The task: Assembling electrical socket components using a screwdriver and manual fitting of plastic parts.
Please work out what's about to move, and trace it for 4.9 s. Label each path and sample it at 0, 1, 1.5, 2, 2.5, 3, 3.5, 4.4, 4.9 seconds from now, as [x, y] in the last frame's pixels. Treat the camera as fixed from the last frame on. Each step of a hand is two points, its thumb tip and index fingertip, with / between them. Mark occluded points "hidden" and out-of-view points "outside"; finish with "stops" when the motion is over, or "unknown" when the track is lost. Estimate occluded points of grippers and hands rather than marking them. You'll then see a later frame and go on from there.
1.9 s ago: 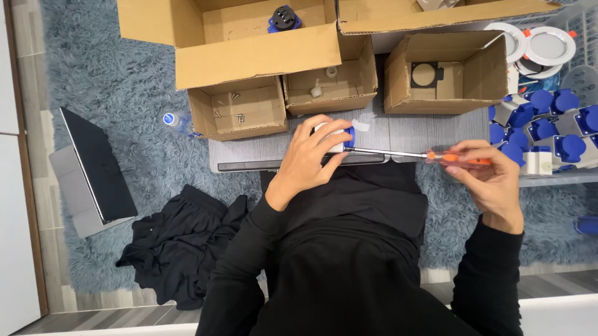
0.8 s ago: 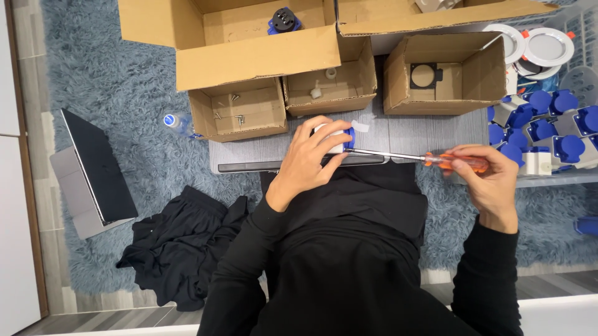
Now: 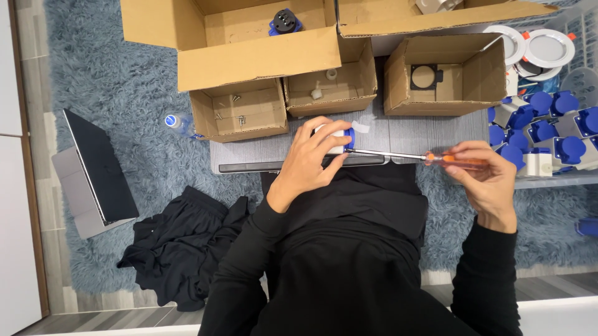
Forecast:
orange-handled screwdriver: [423, 157] [421, 158] [420, 158] [420, 157] [420, 158] [427, 158] [436, 159] [441, 151] [434, 154]
left hand: [345, 155]/[348, 142] [343, 154]/[346, 141] [343, 154]/[347, 141] [344, 154]/[347, 141] [344, 154]/[347, 142] [348, 153]/[348, 142] [336, 148]/[340, 140] [356, 154]/[343, 116] [353, 151]/[346, 135]
right hand: [449, 173]/[460, 157] [452, 164]/[455, 153] [451, 163]/[454, 153] [451, 161]/[453, 151] [452, 161]/[453, 153] [455, 175]/[468, 167] [466, 177]/[480, 166] [490, 157]/[498, 149] [479, 159]/[488, 151]

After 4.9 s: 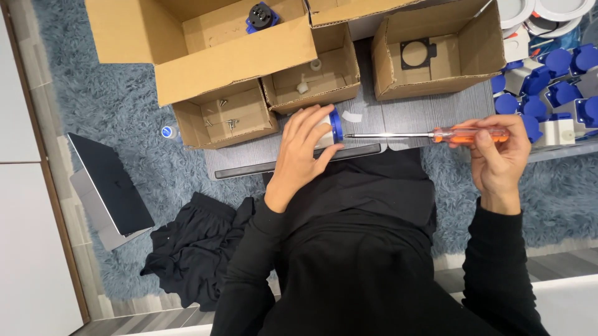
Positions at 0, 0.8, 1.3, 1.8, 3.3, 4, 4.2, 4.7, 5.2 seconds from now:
orange-handled screwdriver: [430, 135] [420, 137] [418, 137] stops
left hand: [342, 145]/[331, 130] [339, 143]/[340, 126] [338, 144]/[342, 125] [339, 143]/[343, 127] [336, 145]/[339, 132] stops
right hand: [479, 134]/[488, 124] [463, 133]/[468, 126] [451, 148]/[462, 130] [449, 140]/[448, 133] [446, 154]/[454, 135] [442, 151]/[443, 128] [446, 135]/[445, 125] [447, 134]/[444, 125] [454, 134]/[448, 125]

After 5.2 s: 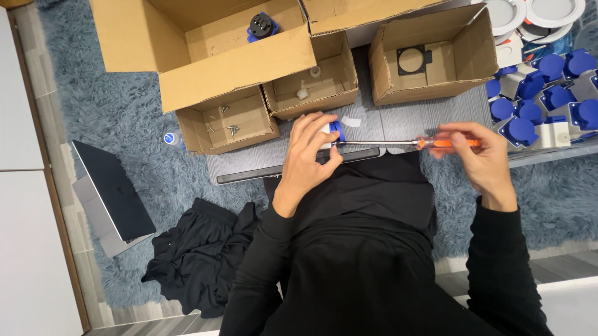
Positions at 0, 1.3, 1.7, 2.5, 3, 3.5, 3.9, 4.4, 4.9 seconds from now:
orange-handled screwdriver: [412, 142] [431, 121] [424, 122] [414, 120] stops
blue flip-lid socket with black core: [337, 132] [340, 132] [340, 132] [335, 139] [332, 143] [339, 156] [331, 167] [277, 168] [315, 149]
thin black gasket: hidden hidden hidden hidden hidden [343, 155] [359, 157] [404, 67] [404, 67]
left hand: [335, 148]/[336, 139] [265, 138]/[256, 136] [340, 155]/[344, 119] [340, 155]/[345, 125] [342, 159]/[341, 129] [345, 179]/[338, 149] [338, 184]/[326, 160] [279, 183]/[278, 153] [323, 152]/[327, 130]
right hand: [450, 136]/[444, 127] [462, 132]/[467, 122] [445, 144]/[449, 126] [424, 135]/[426, 129] [369, 141]/[366, 130] [352, 144]/[346, 137] [372, 151]/[367, 150] [440, 85]/[446, 66] [411, 99]/[414, 89]

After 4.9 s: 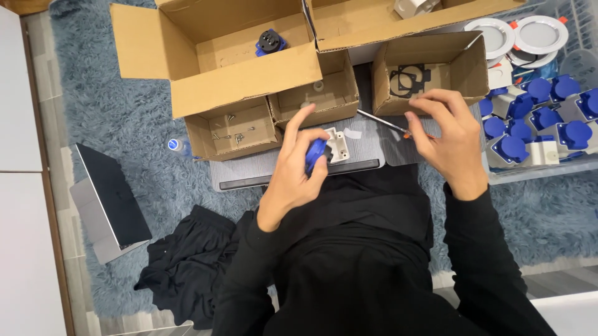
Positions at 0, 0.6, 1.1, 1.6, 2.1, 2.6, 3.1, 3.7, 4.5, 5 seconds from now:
orange-handled screwdriver: [406, 132] [407, 132] [423, 135] [437, 140] [385, 166] [380, 169] [372, 172] [376, 170] [373, 168] [367, 171]
blue flip-lid socket with black core: [318, 155] [324, 138] [247, 178] [236, 163] [303, 172] [305, 171] [303, 172] [283, 168] [297, 171] [283, 163]
left hand: [325, 159]/[330, 137] [332, 140]/[338, 122] [250, 181]/[264, 167] [242, 164]/[247, 148] [280, 159]/[306, 155] [297, 160]/[313, 154] [295, 156]/[312, 159] [270, 157]/[289, 156] [282, 152]/[302, 156] [265, 153]/[286, 152]
right hand: [408, 111]/[411, 102] [393, 135]/[392, 126] [421, 135]/[416, 130] [442, 149]/[433, 135] [381, 166]/[364, 157] [377, 168]/[358, 163] [368, 171]/[351, 171] [367, 170]/[355, 164] [361, 164]/[339, 165] [356, 170]/[337, 166]

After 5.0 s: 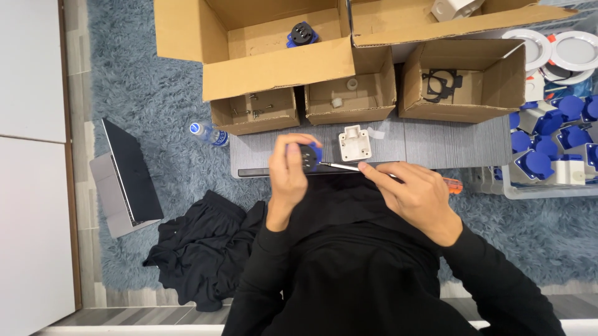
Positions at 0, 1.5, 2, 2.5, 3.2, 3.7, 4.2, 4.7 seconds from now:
orange-handled screwdriver: [392, 175] [405, 177] [443, 145] [438, 143] stops
blue flip-lid socket with black core: [308, 155] [288, 162] [269, 161] [286, 165] [351, 188] [352, 193] stops
left hand: [292, 142]/[311, 144] [268, 154]/[291, 150] [284, 174]/[268, 142] [268, 159]/[285, 144] [334, 173]/[358, 152] [332, 173]/[367, 170] [336, 180]/[364, 162] [333, 179]/[363, 163]
right hand: [379, 172]/[361, 165] [384, 174]/[377, 167] [434, 146]/[423, 132] [421, 143]/[417, 133] [343, 202]/[352, 169] [390, 178]/[375, 172] [343, 210]/[357, 178] [366, 203]/[366, 176]

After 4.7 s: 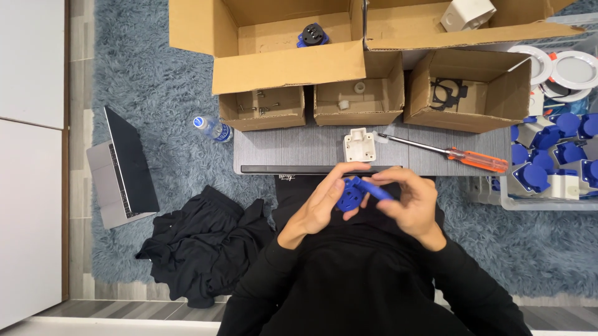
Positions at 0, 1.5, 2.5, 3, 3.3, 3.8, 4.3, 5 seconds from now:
blue flip-lid socket with black core: [355, 194] [359, 193] [366, 183] [367, 182] [370, 184] [365, 183] [364, 183] [325, 184]
left hand: [341, 178]/[371, 165] [369, 216]/[366, 169] [366, 202]/[364, 169] [360, 196]/[360, 167] [365, 208]/[364, 170] [364, 200]/[363, 174] [365, 200]/[361, 168] [340, 185]/[315, 171]
right hand: [373, 205]/[373, 178] [378, 197]/[377, 167] [383, 187]/[378, 167] [388, 193]/[384, 160] [389, 186]/[383, 165] [384, 189]/[380, 164] [386, 191]/[383, 165] [392, 159]/[392, 149]

